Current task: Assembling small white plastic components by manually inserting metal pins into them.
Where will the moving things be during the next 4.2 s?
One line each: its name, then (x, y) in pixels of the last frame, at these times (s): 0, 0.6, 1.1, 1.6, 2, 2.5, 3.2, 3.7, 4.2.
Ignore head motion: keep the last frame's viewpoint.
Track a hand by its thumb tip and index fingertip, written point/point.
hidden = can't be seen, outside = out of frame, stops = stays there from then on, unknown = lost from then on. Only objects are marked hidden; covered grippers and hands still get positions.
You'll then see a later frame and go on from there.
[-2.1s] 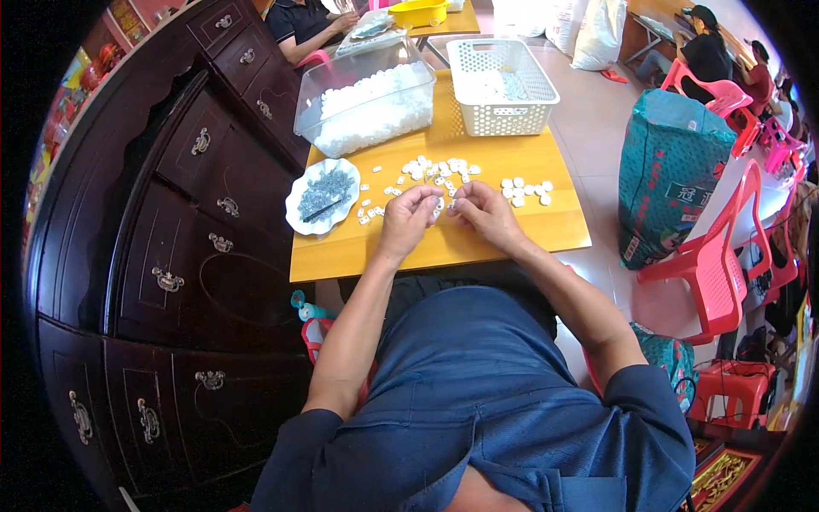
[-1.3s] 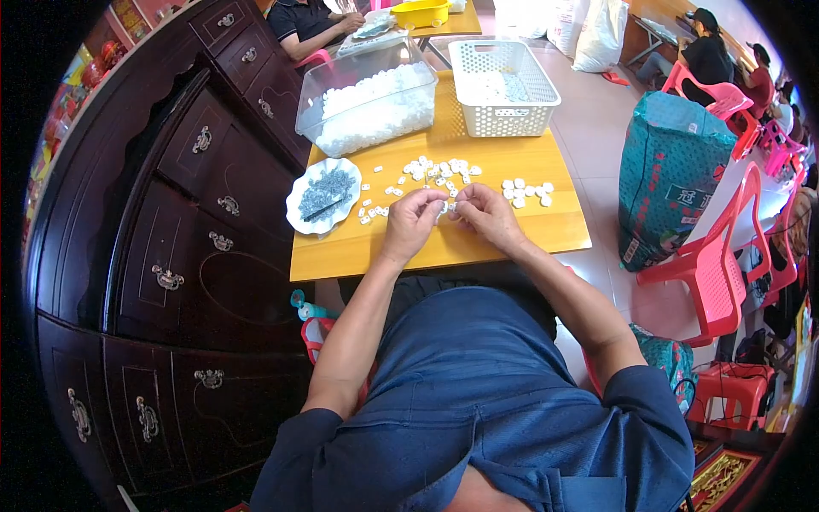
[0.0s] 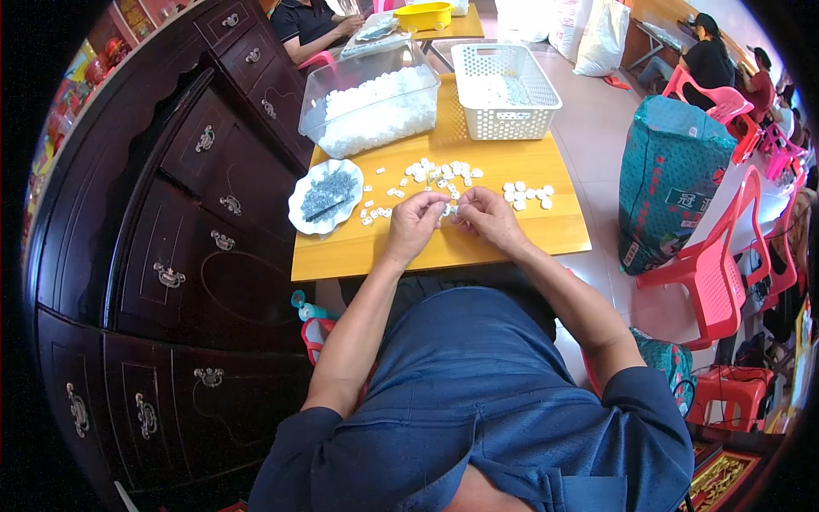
round white plastic component: (447, 209) (445, 209) (446, 210) (429, 197) (480, 222) (489, 229) (429, 194) (440, 202) (442, 203)
left hand: (443, 204)/(448, 200) (443, 205)/(448, 201) (444, 205)/(449, 201) (420, 191)/(432, 186) (477, 216)/(483, 213) (485, 227)/(487, 222) (430, 202)/(430, 188) (442, 209)/(444, 194) (441, 210)/(445, 196)
right hand: (462, 208)/(461, 209) (461, 208)/(461, 210) (461, 207)/(460, 209) (471, 193)/(469, 192) (478, 187)/(472, 189) (482, 183)/(475, 183) (462, 198)/(460, 198) (458, 203)/(456, 203) (458, 204)/(456, 203)

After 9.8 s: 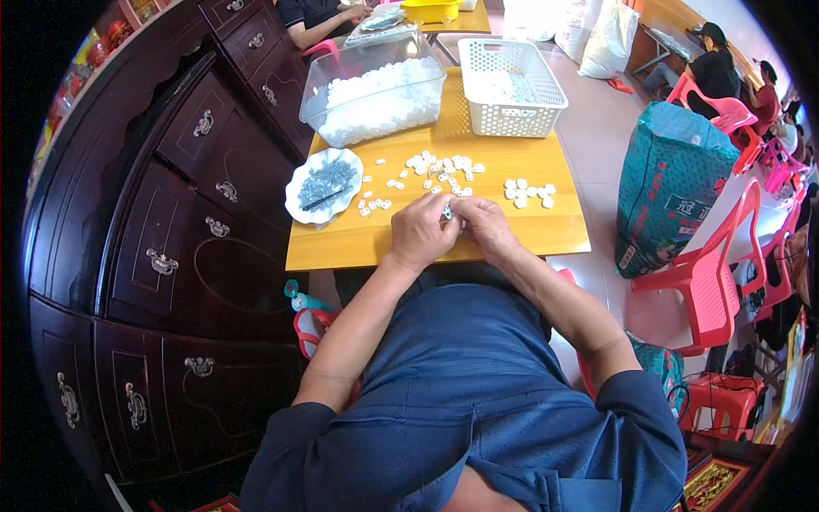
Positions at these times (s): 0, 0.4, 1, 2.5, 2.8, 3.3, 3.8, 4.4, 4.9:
round white plastic component: (447, 214) (449, 214) hidden hidden (449, 209) (447, 208) (479, 195) (510, 183) (508, 189)
left hand: (458, 212)/(452, 206) (456, 211)/(452, 206) (456, 210)/(453, 204) (456, 211)/(448, 210) (456, 211)/(452, 202) (453, 212)/(452, 198) (427, 206)/(429, 201) (421, 189)/(425, 177) (428, 190)/(429, 181)
right hand: (454, 202)/(451, 213) (454, 202)/(451, 212) (456, 202)/(455, 213) (456, 204)/(456, 216) (457, 202)/(454, 215) (457, 203)/(453, 215) (495, 184)/(501, 192) (517, 180)/(525, 184) (471, 203)/(470, 195)

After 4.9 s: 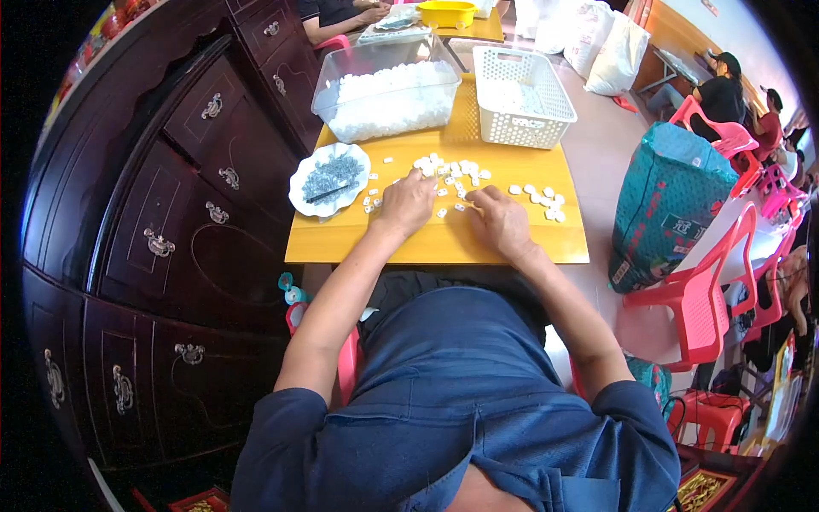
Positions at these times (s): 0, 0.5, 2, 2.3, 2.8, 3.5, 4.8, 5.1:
small white insert with metal pins: hidden hidden hidden (472, 198) (496, 184) (486, 183) (464, 208) (462, 212)
left hand: (433, 192)/(435, 183) (440, 199)/(436, 197) (432, 212)/(432, 210) (432, 211)/(434, 206) (482, 222)/(478, 218) (476, 225)/(474, 224) (444, 202)/(449, 197) (449, 203)/(452, 197)
right hand: (476, 208)/(475, 201) (463, 215)/(464, 212) (469, 211)/(472, 210) (479, 201)/(480, 199) (496, 184)/(492, 183) (487, 186)/(484, 185) (469, 207)/(467, 201) (467, 210)/(470, 203)

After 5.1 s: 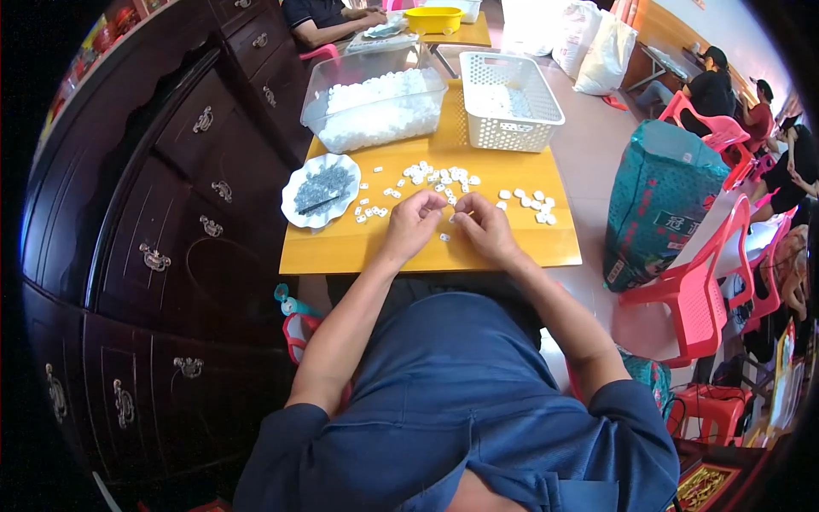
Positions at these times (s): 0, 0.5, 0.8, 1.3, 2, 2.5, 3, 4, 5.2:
small white insert with metal pins: (453, 219) (452, 222) (451, 222) (453, 221) (486, 189) (487, 189) (484, 190) (482, 191) (446, 216)
round white plastic component: hidden hidden hidden hidden hidden hidden hidden (433, 189) (437, 209)
left hand: (440, 211)/(443, 204) (443, 215)/(446, 208) (443, 215)/(445, 207) (445, 217)/(447, 210) (447, 203)/(449, 195) (465, 201)/(461, 196) (460, 196)/(458, 188) (427, 183)/(430, 182) (434, 212)/(438, 202)
right hand: (458, 216)/(461, 210) (456, 220)/(460, 214) (456, 220)/(460, 215) (455, 221)/(459, 217) (489, 189)/(492, 186) (489, 185)/(494, 183) (487, 187)/(491, 185) (484, 189)/(487, 186) (450, 215)/(452, 210)

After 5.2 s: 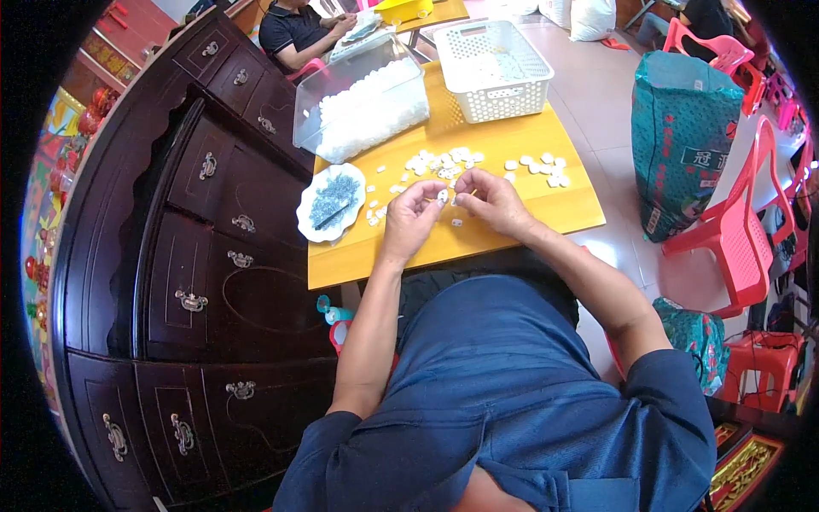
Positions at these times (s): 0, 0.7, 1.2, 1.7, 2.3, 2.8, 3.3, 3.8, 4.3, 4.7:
left hand: (440, 200)/(443, 188) (443, 200)/(446, 188) (447, 203)/(452, 189) (445, 205)/(452, 191) (449, 205)/(454, 193) (449, 206)/(455, 192) (450, 205)/(456, 192) (460, 209)/(451, 186) stops

